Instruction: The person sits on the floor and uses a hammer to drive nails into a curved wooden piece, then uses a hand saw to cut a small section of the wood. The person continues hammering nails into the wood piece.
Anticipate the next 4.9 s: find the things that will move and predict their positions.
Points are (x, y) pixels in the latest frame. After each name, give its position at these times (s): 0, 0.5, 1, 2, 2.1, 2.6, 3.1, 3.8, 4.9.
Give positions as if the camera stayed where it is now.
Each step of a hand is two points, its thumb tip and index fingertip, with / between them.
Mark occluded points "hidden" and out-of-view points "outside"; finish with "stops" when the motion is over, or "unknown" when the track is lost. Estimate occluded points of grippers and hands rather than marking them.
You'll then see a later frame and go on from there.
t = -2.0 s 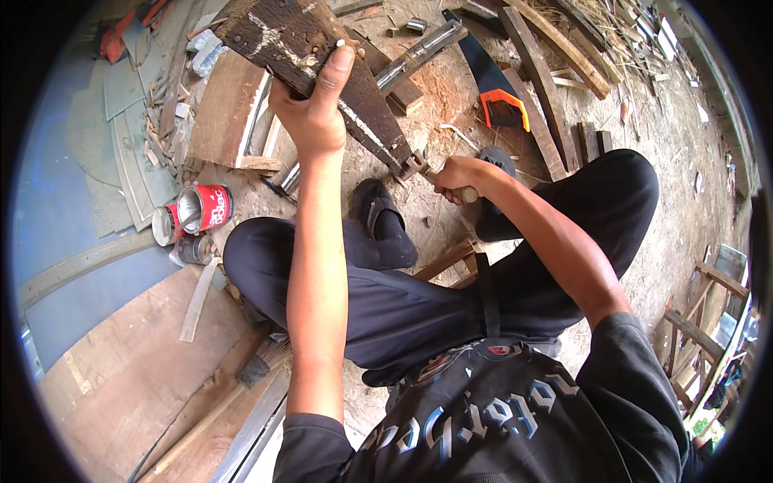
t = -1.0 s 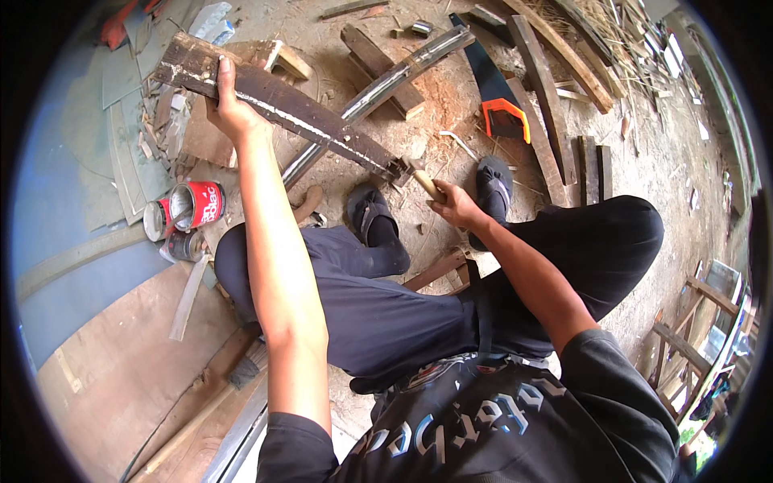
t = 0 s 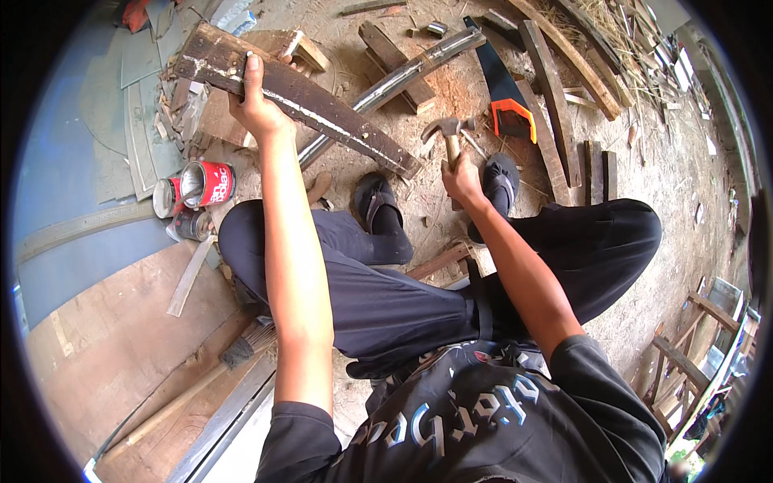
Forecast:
dark brown wooden plank with white paint streak: (308, 103) (327, 94) (354, 98) (306, 92) (312, 89) (333, 91) (360, 81) (340, 79) (326, 86)
claw hammer with wooden handle: (453, 151) (431, 184) (433, 188) (431, 194) (430, 187) (429, 189) (432, 187) (435, 178) (433, 199)
left hand: (252, 59)/(246, 54) (290, 48)/(276, 40) (339, 57)/(321, 38) (253, 46)/(250, 43) (262, 43)/(257, 39) (312, 56)/(308, 43) (349, 37)/(326, 17) (310, 28)/(291, 22) (280, 44)/(282, 31)
right hand: (445, 161)/(456, 159) (426, 178)/(425, 180) (426, 182)/(430, 187) (428, 207)/(433, 213) (425, 199)/(431, 204) (420, 191)/(425, 192) (421, 198)/(424, 201) (423, 196)/(440, 187) (435, 217)/(437, 213)

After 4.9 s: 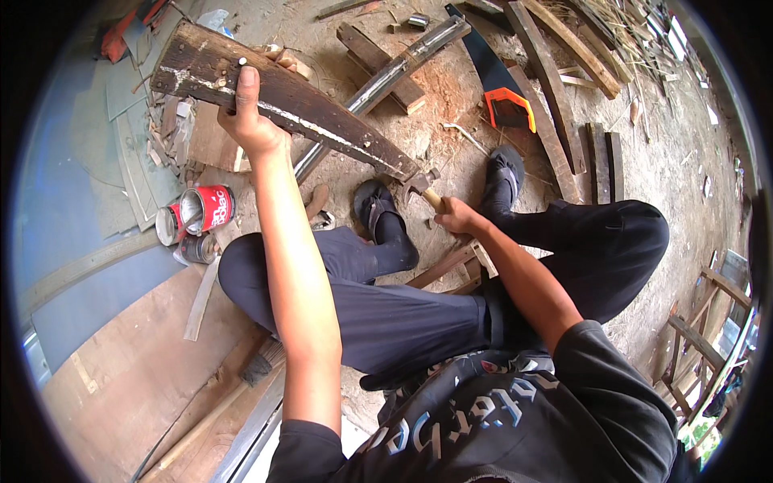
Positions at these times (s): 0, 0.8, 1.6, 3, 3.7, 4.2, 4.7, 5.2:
dark brown wooden plank with white paint streak: (302, 109) (310, 123) (323, 148) (320, 111) (284, 121) (286, 142) (285, 142) (292, 133)
claw hammer with wooden handle: (435, 200) (425, 199) (429, 200) (420, 194) (441, 173) (440, 144) (437, 154) (415, 186)
left hand: (244, 74)/(246, 56) (279, 114)/(279, 66) (296, 139)/(283, 84) (284, 78)/(285, 54) (219, 90)/(232, 79) (235, 127)/(233, 102) (225, 118)/(225, 100) (247, 106)/(237, 94)
right hand: (438, 218)/(440, 214) (418, 196)/(423, 199) (420, 206)/(423, 205) (422, 210)/(425, 208) (454, 186)/(453, 171) (442, 153)/(449, 152) (428, 159)/(440, 166) (413, 173)/(408, 174)

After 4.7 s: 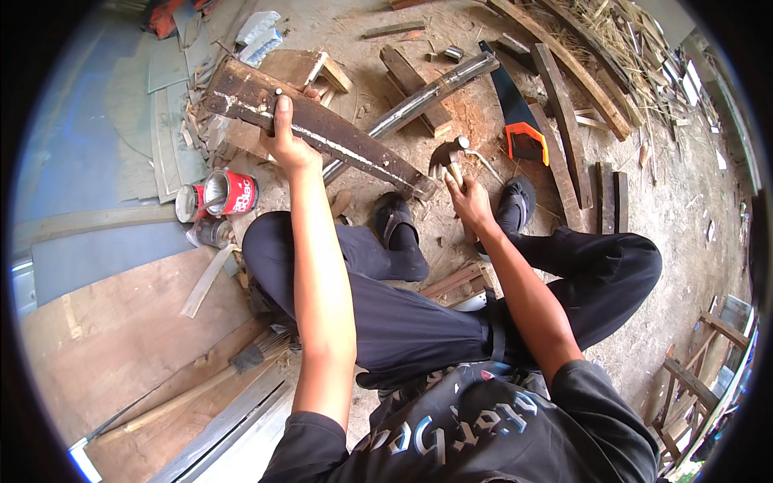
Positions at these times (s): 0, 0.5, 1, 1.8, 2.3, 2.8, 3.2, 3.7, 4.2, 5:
dark brown wooden plank with white paint streak: (329, 133) (338, 125) (403, 100) (412, 94) (405, 85) (416, 92) (398, 107) (363, 104) (338, 125) (324, 135)
claw hammer with wooden handle: (457, 175) (441, 208) (480, 216) (495, 212) (478, 202) (481, 199) (470, 205) (468, 168) (477, 212) (458, 227)
left hand: (282, 99)/(283, 86) (306, 92)/(297, 82) (425, 106)/(415, 85) (431, 102)/(414, 73) (425, 90)/(409, 64) (447, 102)/(428, 84) (420, 117)/(396, 77) (343, 65)/(329, 54) (285, 80)/(281, 76) (266, 112)/(275, 97)
right hand: (447, 178)/(457, 187) (434, 186)/(428, 187) (457, 196)/(458, 203) (451, 196)/(455, 200) (442, 214)/(446, 217) (450, 212)/(457, 212) (444, 222)/(448, 224) (450, 190)/(464, 168) (467, 226)/(473, 219) (440, 189)/(442, 184)

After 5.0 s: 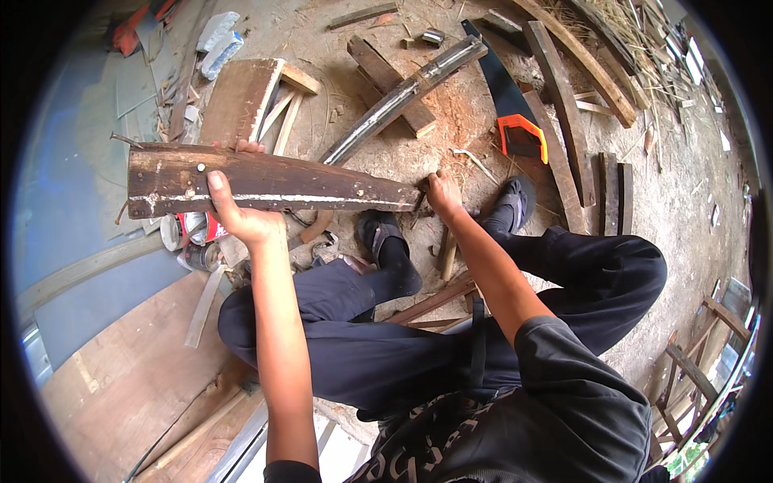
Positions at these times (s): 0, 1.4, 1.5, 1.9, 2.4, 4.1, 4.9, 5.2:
dark brown wooden plank with white paint streak: (280, 181) (269, 155) (270, 158) (272, 154) (275, 147) (273, 163) (302, 156) (301, 165)
left hand: (207, 176)/(219, 143) (270, 126)/(252, 120) (276, 133)/(256, 126) (281, 135)/(261, 128) (286, 128)/(265, 121) (287, 140)/(264, 131) (284, 141)/(258, 100) (282, 149)/(261, 102)
right hand: (429, 189)/(431, 183) (396, 185)/(397, 177) (394, 184)/(397, 178) (389, 188)/(393, 181) (392, 189)/(394, 184) (390, 189)/(395, 188) (396, 187)/(395, 179) (400, 186)/(395, 180)

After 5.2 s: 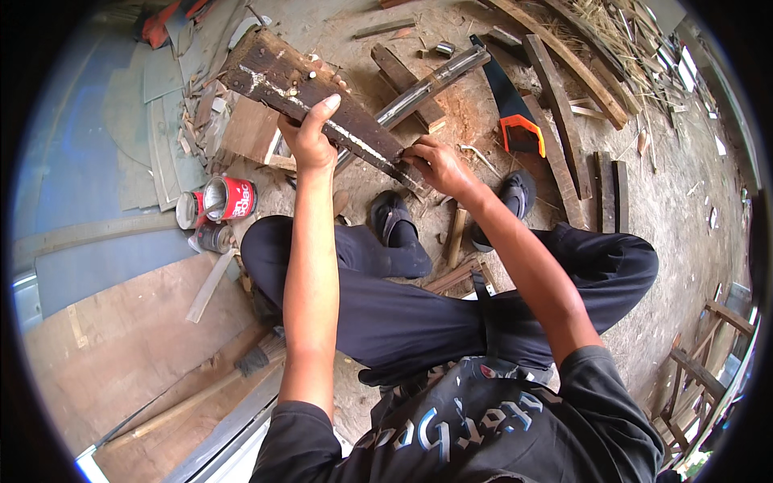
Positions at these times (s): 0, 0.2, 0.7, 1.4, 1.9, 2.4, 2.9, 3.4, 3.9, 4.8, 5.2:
dark brown wooden plank with white paint streak: (338, 118) (336, 122) (339, 111) (333, 103) (332, 115) (333, 114) (331, 111) (328, 116) (329, 116) (343, 111) (340, 115)
left hand: (327, 101)/(311, 68) (320, 104)/(304, 71) (331, 98)/(316, 65) (338, 82)/(315, 69) (321, 87)/(303, 76) (327, 90)/(308, 77) (327, 89)/(307, 75) (320, 93)/(303, 82) (321, 89)/(301, 80) (361, 102)/(333, 87) (352, 99)/(328, 86)
right hand: (414, 163)/(409, 159) (432, 179)/(430, 177) (409, 167)/(411, 164) (405, 165)/(408, 166) (423, 183)/(429, 182) (403, 163)/(409, 160) (410, 164)/(415, 161) (408, 182)/(406, 176) (402, 167)/(405, 166) (418, 165)/(420, 169) (413, 169)/(416, 169)

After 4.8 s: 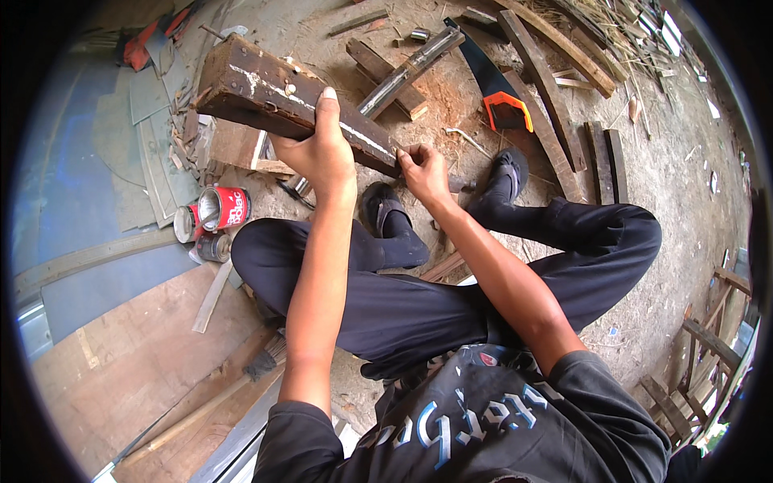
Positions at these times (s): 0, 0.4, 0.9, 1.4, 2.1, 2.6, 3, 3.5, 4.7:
dark brown wooden plank with white paint streak: (309, 106) (308, 111) (319, 103) (315, 102) (321, 114) (316, 117) (329, 107) (339, 120) (331, 101)
claw hammer with wooden handle: (453, 197) (453, 197) (453, 197) (453, 197) (452, 214) (448, 204) (448, 185) (441, 192) (432, 187)
left hand: (326, 95)/(297, 84) (317, 93)/(292, 84) (325, 97)/(308, 62) (322, 102)/(307, 58) (310, 87)/(286, 71) (298, 98)/(277, 76) (345, 113)/(314, 78) (363, 136)/(318, 84) (349, 114)/(322, 65)
right hand: (401, 152)/(404, 157) (396, 157)/(399, 156) (397, 157)/(397, 159) (400, 153)/(394, 155) (449, 203)/(460, 206) (442, 204)/(451, 205) (448, 185)/(446, 187) (437, 185)/(441, 192) (429, 177)/(429, 187)

